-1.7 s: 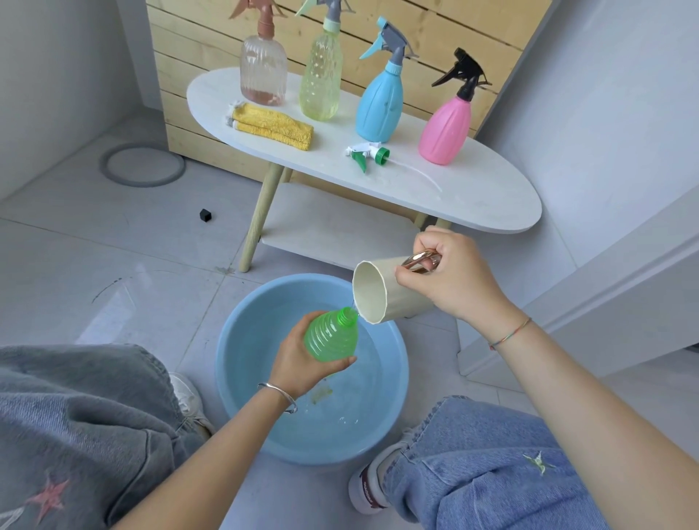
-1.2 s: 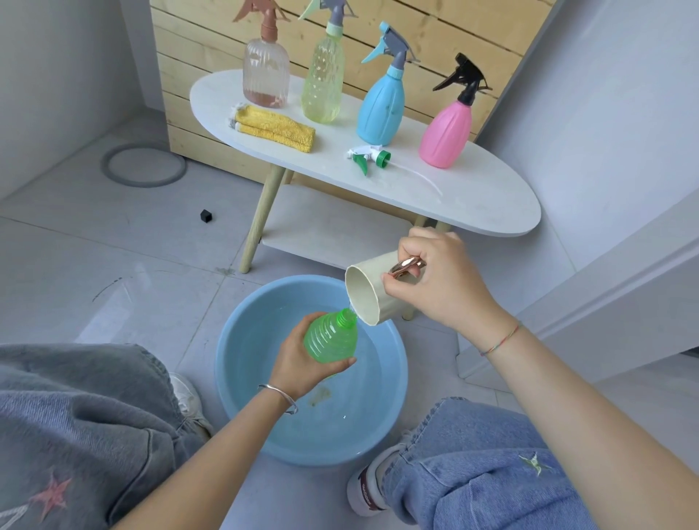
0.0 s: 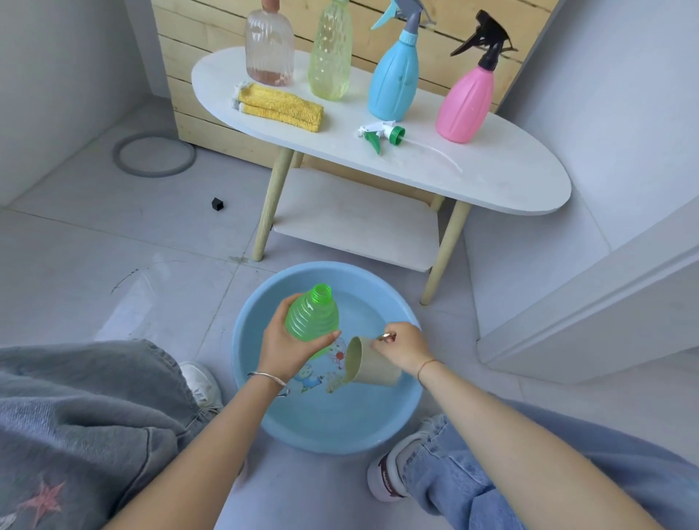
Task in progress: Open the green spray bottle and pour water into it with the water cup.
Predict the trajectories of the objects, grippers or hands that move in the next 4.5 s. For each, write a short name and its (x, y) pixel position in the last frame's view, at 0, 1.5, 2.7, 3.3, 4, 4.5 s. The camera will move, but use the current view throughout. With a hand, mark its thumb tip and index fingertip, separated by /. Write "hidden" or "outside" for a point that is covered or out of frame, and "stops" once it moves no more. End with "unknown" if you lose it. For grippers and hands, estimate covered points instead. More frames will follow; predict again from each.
green ribbed spray bottle: (312, 316) (337, 307) (350, 318) (350, 318) (331, 302) (325, 233)
cream mug with metal ring handle: (371, 361) (417, 264) (412, 282) (410, 280) (411, 283) (483, 238)
left hand: (340, 336)/(312, 302) (362, 332)/(335, 292) (375, 342)/(350, 299) (375, 341)/(348, 298) (357, 326)/(330, 287) (362, 252)/(325, 211)
right hand: (377, 343)/(394, 346) (445, 235)/(483, 248) (422, 254)/(460, 259) (421, 253)/(457, 259) (410, 277)/(429, 274) (460, 230)/(496, 246)

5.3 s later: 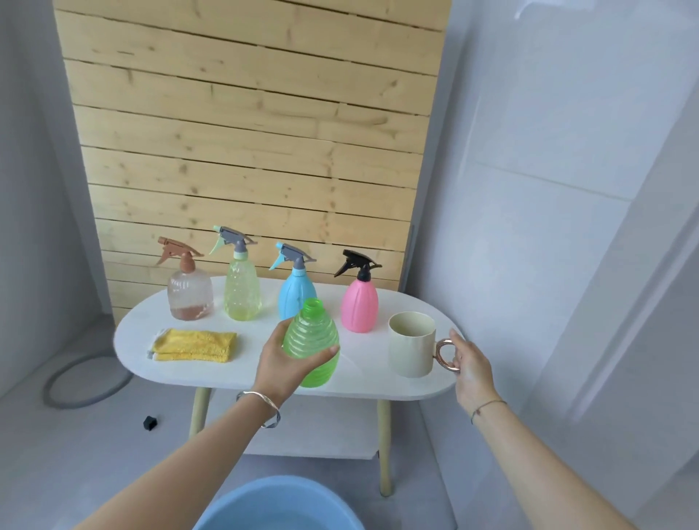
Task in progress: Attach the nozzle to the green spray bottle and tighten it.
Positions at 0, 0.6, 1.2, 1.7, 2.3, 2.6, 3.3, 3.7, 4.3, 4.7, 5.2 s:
green ribbed spray bottle: (311, 343) (323, 337) (272, 333) (268, 337) (290, 343) (290, 342) (289, 343) (290, 344) (284, 343) stops
white and green spray nozzle: (286, 349) (286, 349) (286, 349) (303, 319) (321, 214) (305, 218) (280, 268) (282, 296) stops
cream mug with metal ring handle: (412, 343) (395, 342) (373, 334) stops
left hand: (337, 353)/(311, 326) (349, 346)/(323, 323) (298, 337)/(272, 316) (287, 344)/(266, 323) (309, 354)/(291, 327) (307, 352)/(290, 328) (309, 353)/(291, 327) (310, 353)/(292, 326) (291, 279)/(293, 286) (287, 275)/(291, 275) (288, 279)/(289, 280)
right hand: (448, 331)/(458, 352) (427, 341)/(429, 360) (321, 337)/(328, 323) (310, 326)/(315, 327) (322, 234)/(323, 224) (307, 238)/(313, 227) (283, 289)/(286, 274) (285, 319)/(286, 303) (279, 318)/(295, 306) (282, 314)/(293, 306) (280, 311)/(286, 303)

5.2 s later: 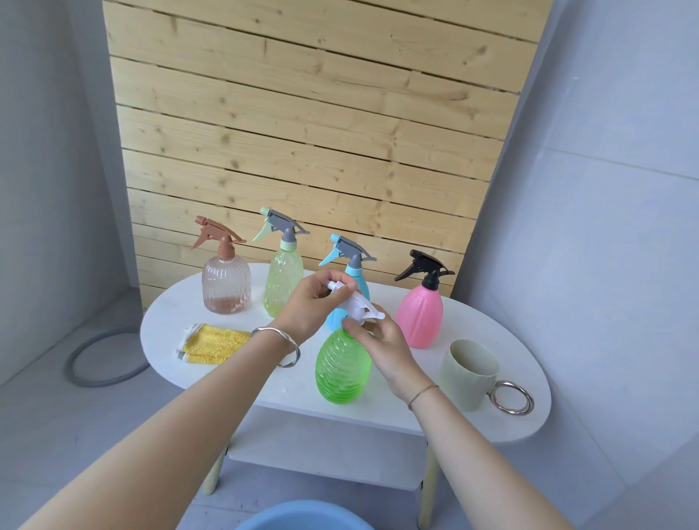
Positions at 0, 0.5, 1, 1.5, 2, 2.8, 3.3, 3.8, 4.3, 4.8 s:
green ribbed spray bottle: (343, 366) (343, 365) (342, 367) (343, 366) (342, 367) (342, 366) (359, 361) (482, 265) (489, 326) (481, 326)
white and green spray nozzle: (356, 305) (354, 305) (356, 308) (356, 307) (356, 308) (358, 310) (366, 298) (507, 199) (505, 277) (497, 279)
left hand: (353, 285)/(356, 286) (354, 286)/(354, 290) (354, 289)/(354, 291) (354, 290)/(354, 292) (357, 291)/(354, 293) (356, 291)/(354, 292) (334, 256)/(343, 262) (418, 281)/(406, 279) (428, 310)/(399, 302) (433, 313)/(403, 303)
right hand: (340, 324)/(347, 312) (344, 324)/(351, 317) (335, 323)/(351, 314) (347, 326)/(346, 317) (336, 323)/(356, 320) (341, 328)/(345, 321) (358, 322)/(368, 321) (494, 227)/(496, 222) (496, 298)/(498, 289) (488, 299)/(491, 290)

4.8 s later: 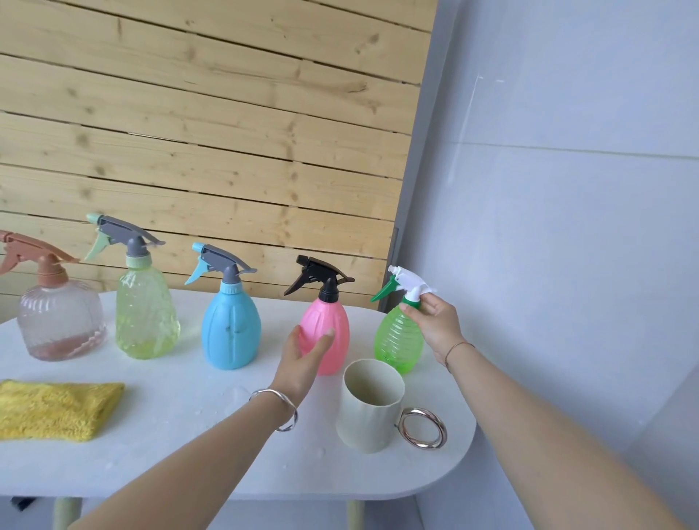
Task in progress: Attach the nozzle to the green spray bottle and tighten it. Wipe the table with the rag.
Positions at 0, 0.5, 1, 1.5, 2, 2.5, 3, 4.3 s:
cream mug with metal ring handle: (369, 404) (369, 404) (307, 412) outside outside outside outside (122, 436)
yellow rag: (57, 410) (57, 410) (57, 410) (57, 410) (32, 411) outside (122, 397) (405, 430)
left hand: (329, 331)/(302, 322) (333, 360)/(326, 352) (325, 457)/(292, 365) outside outside outside outside (139, 466)/(143, 391)
right hand: (400, 308)/(404, 296) (423, 360)/(417, 379) (370, 395)/(370, 438) (128, 418)/(109, 414) (25, 435)/(39, 386) outside (116, 407)/(123, 367) (411, 456)/(412, 418)

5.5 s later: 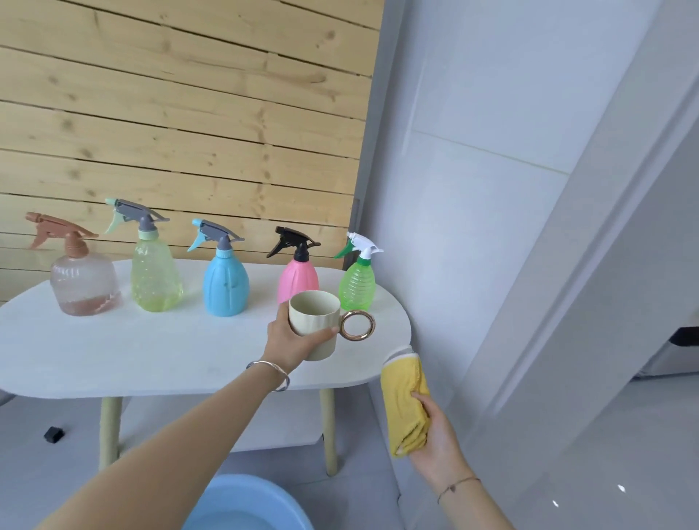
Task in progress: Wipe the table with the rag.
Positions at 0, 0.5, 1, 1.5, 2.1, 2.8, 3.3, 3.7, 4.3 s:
cream mug with metal ring handle: (315, 323) (369, 320) (376, 330) stops
yellow rag: (404, 402) (422, 379) (399, 373) (319, 325) (313, 321) (50, 371) (103, 344) (79, 323) (11, 343)
left hand: (339, 331)/(309, 303) (392, 331)/(363, 305) (356, 307)/(336, 299) (244, 310)/(239, 301) (191, 319)/(195, 311) outside/(8, 338) outside (17, 329)/(23, 317) outside
right hand: (407, 396)/(394, 387) (416, 379)/(405, 370) (397, 373)/(387, 362) (305, 330)/(323, 309) (316, 334)/(323, 309) (78, 375)/(68, 346) (123, 360)/(131, 329) (103, 332)/(109, 304) (35, 355)/(30, 328)

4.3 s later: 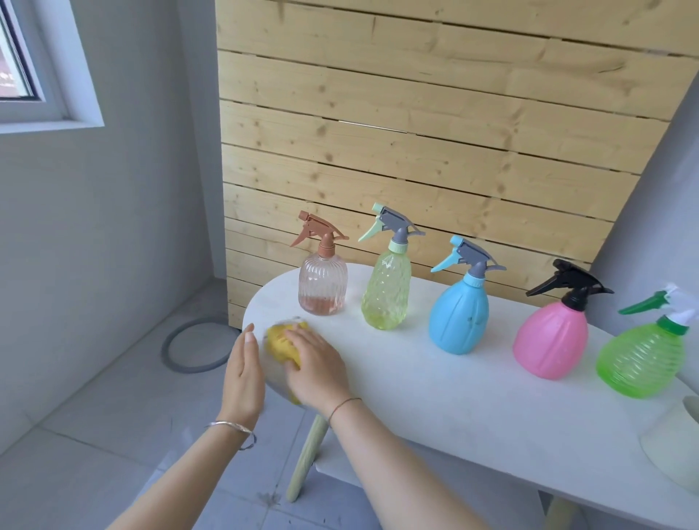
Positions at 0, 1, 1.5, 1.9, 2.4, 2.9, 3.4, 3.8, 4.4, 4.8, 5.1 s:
yellow rag: (285, 344) (415, 388) (470, 383) (481, 382) (458, 328) (456, 395) (476, 407) (471, 406) (394, 374) (338, 339) (330, 325)
blue spray bottle: (459, 315) (459, 315) (464, 313) (464, 308) (409, 268) (432, 282) (470, 312) stops
clear spray bottle with brown nozzle: (322, 284) (322, 284) (322, 284) (322, 284) (322, 284) (322, 284) (322, 284) (322, 284) (322, 284) (325, 282) (296, 276)
left hand: (251, 334)/(256, 318) (394, 382)/(388, 364) (487, 333)/(448, 285) (487, 334)/(455, 284) (436, 298)/(400, 247) (457, 309)/(422, 257) (491, 333)/(460, 286) (487, 333)/(451, 283) (330, 302)/(283, 280) (343, 288)/(312, 251) (316, 283)/(289, 250)
right hand: (289, 356)/(285, 325) (427, 412)/(426, 381) (486, 408)/(473, 393) (497, 408)/(491, 387) (469, 336)/(466, 322) (466, 416)/(438, 391) (486, 431)/(460, 402) (490, 429)/(456, 397) (399, 386)/(384, 353) (337, 347)/(337, 316) (328, 335)/(331, 304)

